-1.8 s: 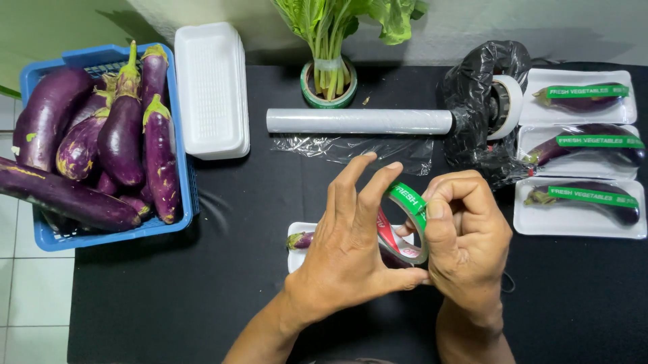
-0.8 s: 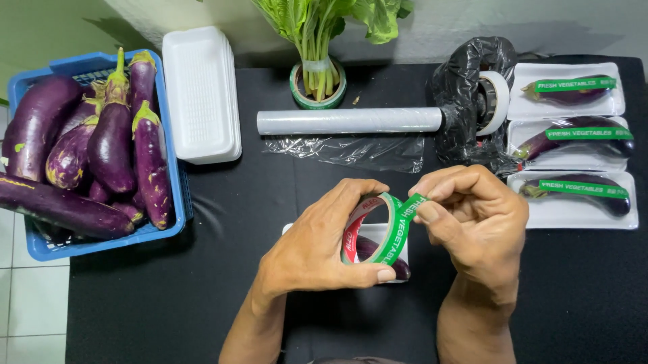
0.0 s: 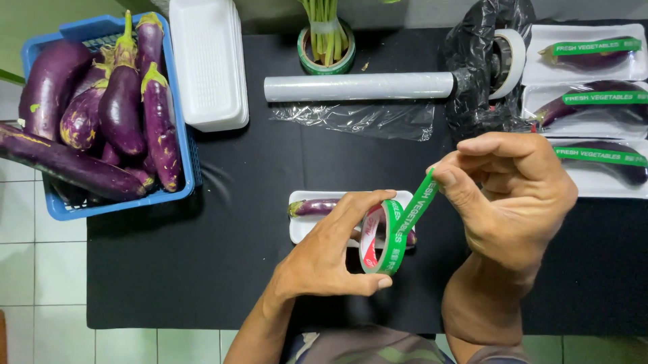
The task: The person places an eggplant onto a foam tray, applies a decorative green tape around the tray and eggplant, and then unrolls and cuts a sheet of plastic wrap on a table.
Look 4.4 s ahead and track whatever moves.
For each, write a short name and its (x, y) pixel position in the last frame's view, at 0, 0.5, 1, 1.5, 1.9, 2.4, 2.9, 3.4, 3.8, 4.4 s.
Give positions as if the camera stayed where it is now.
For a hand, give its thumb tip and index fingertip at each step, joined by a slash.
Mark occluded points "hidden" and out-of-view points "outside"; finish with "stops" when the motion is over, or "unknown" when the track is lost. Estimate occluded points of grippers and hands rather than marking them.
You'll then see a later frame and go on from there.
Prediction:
green printed tape roll: (383, 238) (383, 238) (388, 237) (395, 272) (389, 309) (395, 310) (385, 282) (384, 280) (379, 286) (386, 274)
left hand: (389, 282)/(394, 195) (395, 271)/(389, 194) (401, 264)/(392, 205) (410, 306)/(412, 221) (404, 335)/(441, 247) (417, 341)/(434, 245) (405, 303)/(392, 187) (405, 305)/(400, 190) (400, 304)/(390, 181) (402, 294)/(389, 173)
right hand: (433, 166)/(467, 146) (453, 162)/(486, 159) (457, 184)/(501, 189) (453, 197)/(488, 202) (423, 195)/(436, 187) (429, 168)/(425, 149) (394, 312)/(382, 298) (393, 313)/(381, 299) (476, 251)/(487, 228) (401, 309)/(387, 287)

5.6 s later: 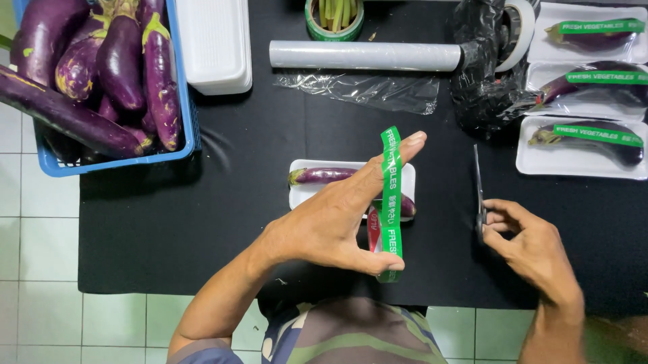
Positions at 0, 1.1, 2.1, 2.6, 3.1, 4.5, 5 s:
green printed tape roll: (384, 241) (385, 258) (383, 260) (384, 262) (381, 243) (483, 194) (483, 194)
green printed tape strip: hidden hidden hidden (411, 196) (388, 165) (368, 181) (409, 151)
black-handled scissors: (480, 202) (474, 260) (475, 258) (474, 256) (558, 222) (521, 234) (521, 234)
left hand: (397, 267)/(416, 148) (406, 291)/(440, 170) (401, 289)/(438, 170) (397, 288)/(437, 169) (395, 270)/(409, 146) (356, 215)/(380, 133) (424, 226)/(423, 163)
right hand: (485, 233)/(482, 207) (500, 287)/(468, 243) (510, 279)/(472, 239) (506, 272)/(472, 238) (545, 247)/(573, 229) (385, 200)/(388, 210) (451, 133)/(450, 159)

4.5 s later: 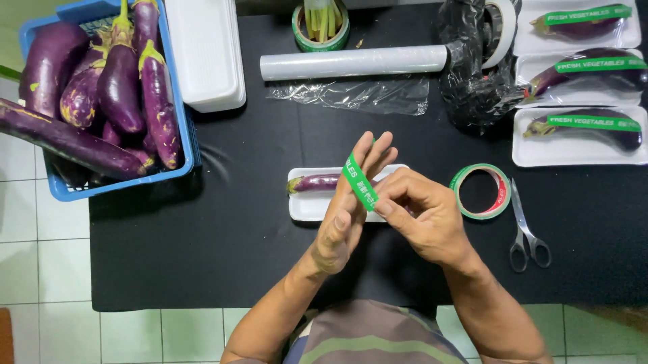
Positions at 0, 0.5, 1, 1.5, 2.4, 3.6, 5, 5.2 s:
green printed tape strip: (359, 183) (398, 152) (412, 176) (417, 183) (358, 191) stops
left hand: (345, 217)/(369, 136) (421, 224)/(413, 162) (375, 174)/(425, 193) (379, 185)/(383, 194) (322, 177)/(322, 177) (326, 180)/(322, 184) (336, 241)/(345, 189) (322, 241)/(325, 191)
right hand: (378, 201)/(382, 210) (433, 132)/(435, 157) (444, 164)/(445, 189) (450, 179)/(448, 200) (399, 199)/(406, 208) (396, 198)/(420, 214) (370, 227)/(365, 193) (386, 234)/(386, 201)

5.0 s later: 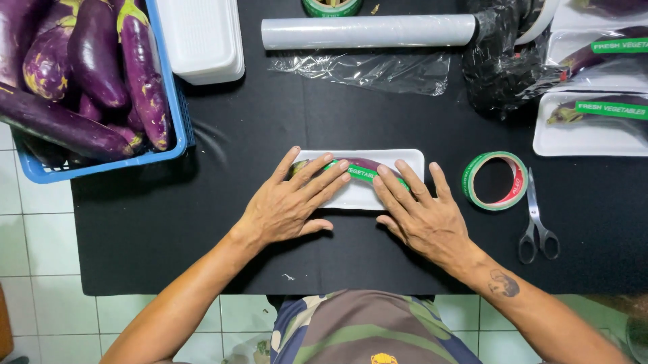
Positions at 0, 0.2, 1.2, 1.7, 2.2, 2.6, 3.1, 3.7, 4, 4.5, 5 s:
green printed tape strip: (362, 174) (363, 175) outside (614, 184) (628, 181) stops
black-handled scissors: (535, 218) (535, 218) (535, 218) (535, 218) (535, 218) (535, 218) (531, 223) (555, 212) (497, 165) (504, 176) (504, 176)
foam tray with eggplant: (358, 179) (358, 179) (643, 208) (592, 187) (608, 192) (609, 187) (601, 182) stops
left hand: (339, 229)/(350, 174) (323, 229)/(327, 175) (479, 219)/(507, 194) (469, 193)/(479, 191) (532, 208)/(550, 160) (527, 200)/(549, 148) (455, 197)/(460, 157) (437, 211)/(465, 184) (433, 210)/(451, 181) (258, 85)/(260, 66) (254, 60)/(259, 70)
right hand: (375, 216)/(372, 179) (392, 223)/(394, 189) outside outside (628, 213)/outside (609, 219)/outside (517, 240)/(550, 232) (546, 218)/(570, 206) (459, 191)/(497, 174) (435, 135)/(442, 123) (441, 83)/(441, 91)

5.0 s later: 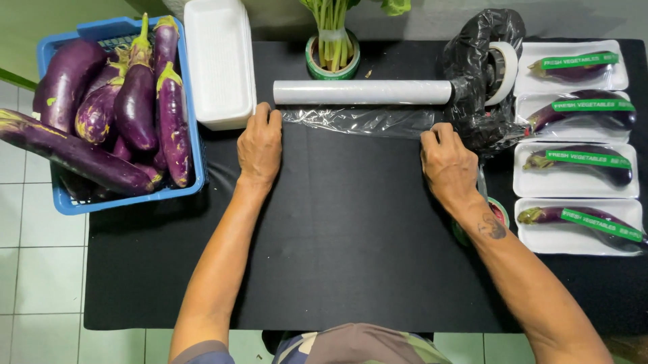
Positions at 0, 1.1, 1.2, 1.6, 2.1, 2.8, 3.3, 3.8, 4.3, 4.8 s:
plastic wrap roll: (361, 92) (365, 104) (366, 104) (364, 103) (359, 128) (354, 169) (354, 156) (360, 153) (350, 109) (351, 133)
left hand: (270, 115)/(273, 123) (299, 107)/(311, 84) (305, 105)/(313, 88) (285, 97)/(289, 101) (284, 96)/(285, 98) (269, 155)/(269, 155) (252, 107)/(257, 121) (233, 108)/(235, 122) (247, 86)/(246, 104) (262, 206)/(267, 207)
right hand: (430, 137)/(430, 144) (430, 136)/(435, 139) (429, 139)/(435, 139) (430, 138)/(435, 140) (479, 113)/(477, 117) (486, 142)/(484, 150) (526, 113)/(519, 121) (618, 127)/(599, 90) (540, 72)/(536, 84) (486, 210)/(487, 209)

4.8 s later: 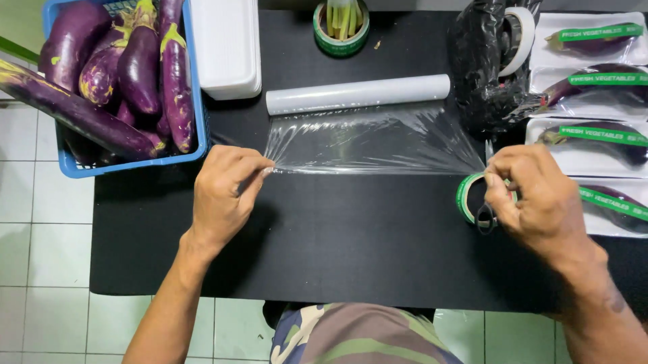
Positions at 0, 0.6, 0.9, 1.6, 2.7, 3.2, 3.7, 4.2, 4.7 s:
plastic wrap roll: (357, 95) (361, 141) (360, 171) (365, 203) (368, 208) (365, 209) (364, 190) (366, 150) (363, 150)
left hand: (266, 166)/(271, 166) (275, 235)/(278, 239) (272, 254)/(275, 261) (270, 278)/(280, 282) (271, 301)/(283, 290) (341, 283)/(355, 273) (361, 308)/(381, 264) (365, 301)/(392, 268) (372, 251)/(369, 225)
right hand: (495, 176)/(496, 174) (451, 254)/(454, 250) (442, 276)/(445, 270) (440, 305)/(442, 298) (447, 325)/(445, 306) (436, 328)/(434, 320) (325, 209)/(349, 169) (341, 112)/(365, 80) (336, 134)/(351, 106)

